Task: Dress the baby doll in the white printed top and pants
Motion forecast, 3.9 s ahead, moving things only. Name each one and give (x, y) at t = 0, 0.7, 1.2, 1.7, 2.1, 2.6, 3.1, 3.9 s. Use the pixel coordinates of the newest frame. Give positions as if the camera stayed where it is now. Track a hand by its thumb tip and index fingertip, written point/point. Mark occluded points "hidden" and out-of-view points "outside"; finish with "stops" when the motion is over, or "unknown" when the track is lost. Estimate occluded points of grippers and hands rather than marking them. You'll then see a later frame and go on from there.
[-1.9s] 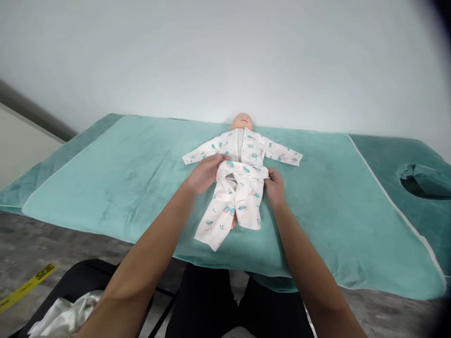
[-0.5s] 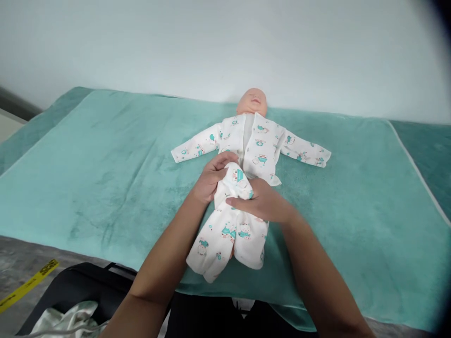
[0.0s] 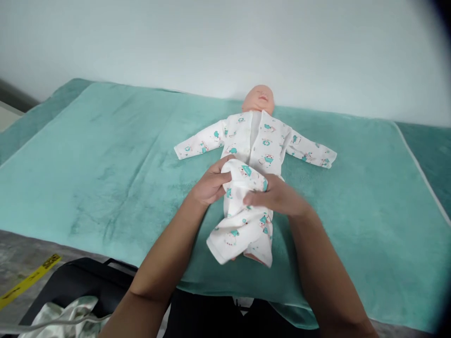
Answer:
baby doll: (254, 134) (252, 134) (254, 135) (254, 145) stops
white printed baby top: (262, 138) (262, 138) (262, 138) (262, 138) (262, 138) (262, 138) (262, 138) (277, 149)
white printed baby pants: (244, 210) (244, 209) (248, 206) (242, 230) (238, 222) (240, 217) (236, 204) (239, 203)
left hand: (240, 176)/(237, 172) (237, 176)/(236, 177) (245, 201)/(246, 189) (232, 275)/(230, 259) (223, 255)/(220, 254) (225, 234)/(222, 231) (223, 163)/(218, 170) (241, 156)/(238, 153)
right hand: (242, 206)/(241, 194) (241, 216)/(236, 199) (250, 196)/(241, 182) (239, 230)/(240, 222) (236, 222)/(236, 211) (243, 233)/(250, 221) (273, 169)/(271, 167) (322, 176)/(318, 183)

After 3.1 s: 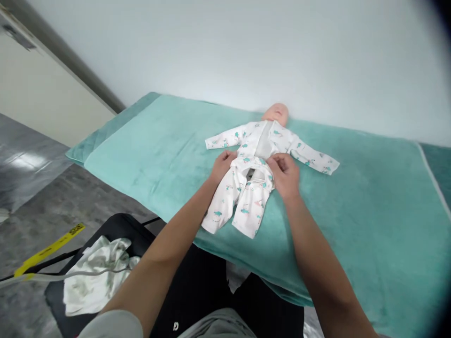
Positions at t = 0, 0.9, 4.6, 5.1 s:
white printed baby top: (271, 143) (284, 152) (271, 148) (271, 148)
left hand: (236, 153)/(232, 159) (250, 149)/(249, 147) (210, 153)/(212, 152) (210, 153)/(212, 151)
right hand: (272, 160)/(272, 160) (316, 174)/(313, 182) unknown

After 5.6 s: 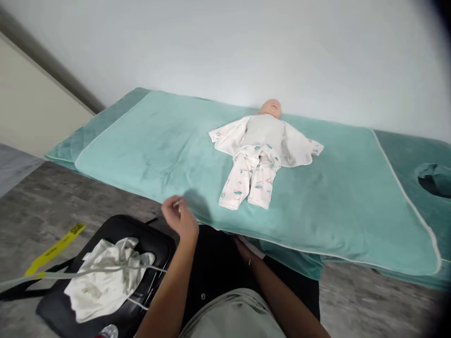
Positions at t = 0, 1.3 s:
left hand: (186, 203)/(185, 195) (196, 245)/(201, 244)
right hand: (230, 233)/(226, 230) (224, 246)/(219, 234)

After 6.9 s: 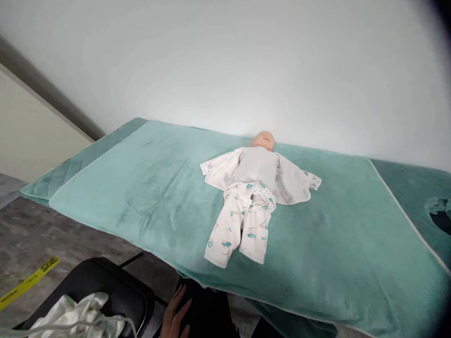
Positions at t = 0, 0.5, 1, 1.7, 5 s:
left hand: (184, 322)/(191, 302) (188, 315)/(195, 304) (189, 309)/(194, 295) (231, 184)/(234, 182) (216, 178)/(219, 176)

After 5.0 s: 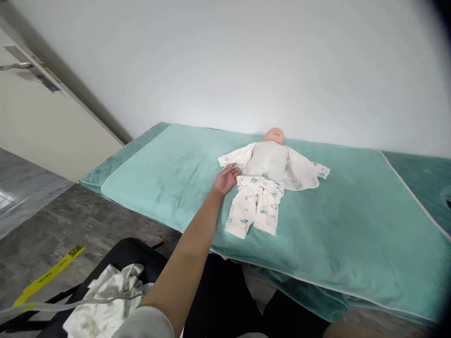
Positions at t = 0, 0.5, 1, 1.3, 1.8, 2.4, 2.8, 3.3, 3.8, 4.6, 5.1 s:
left hand: (233, 166)/(236, 165) (234, 167)/(237, 165) (244, 172)/(244, 171) (249, 176)/(246, 176) (249, 191)/(251, 187) (246, 181)/(243, 184) (246, 191)/(247, 184) (246, 190)/(243, 188) (247, 192)/(245, 190) (240, 184)/(245, 173) (247, 172)/(253, 165)

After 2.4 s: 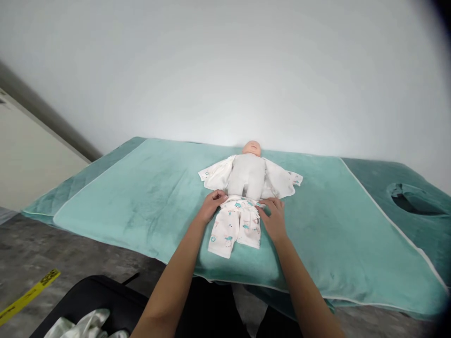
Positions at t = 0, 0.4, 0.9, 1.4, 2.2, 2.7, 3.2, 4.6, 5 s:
white printed baby pants: (237, 222) (237, 222) (236, 222) (237, 223) (237, 221) (239, 212) (236, 203) (241, 203) (242, 204)
left hand: (227, 196)/(224, 199) (227, 206)/(228, 199) (227, 205)/(224, 203) (227, 207)/(226, 204) (222, 199)/(225, 187) (227, 186)/(233, 179) (229, 171)/(233, 168) (240, 172)/(243, 169) (238, 166)/(240, 166)
right hand: (258, 206)/(259, 203) (261, 209)/(257, 203) (262, 209)/(259, 205) (261, 210)/(258, 207) (260, 202)/(259, 201) (260, 180)/(261, 179) (259, 171)/(260, 173) stops

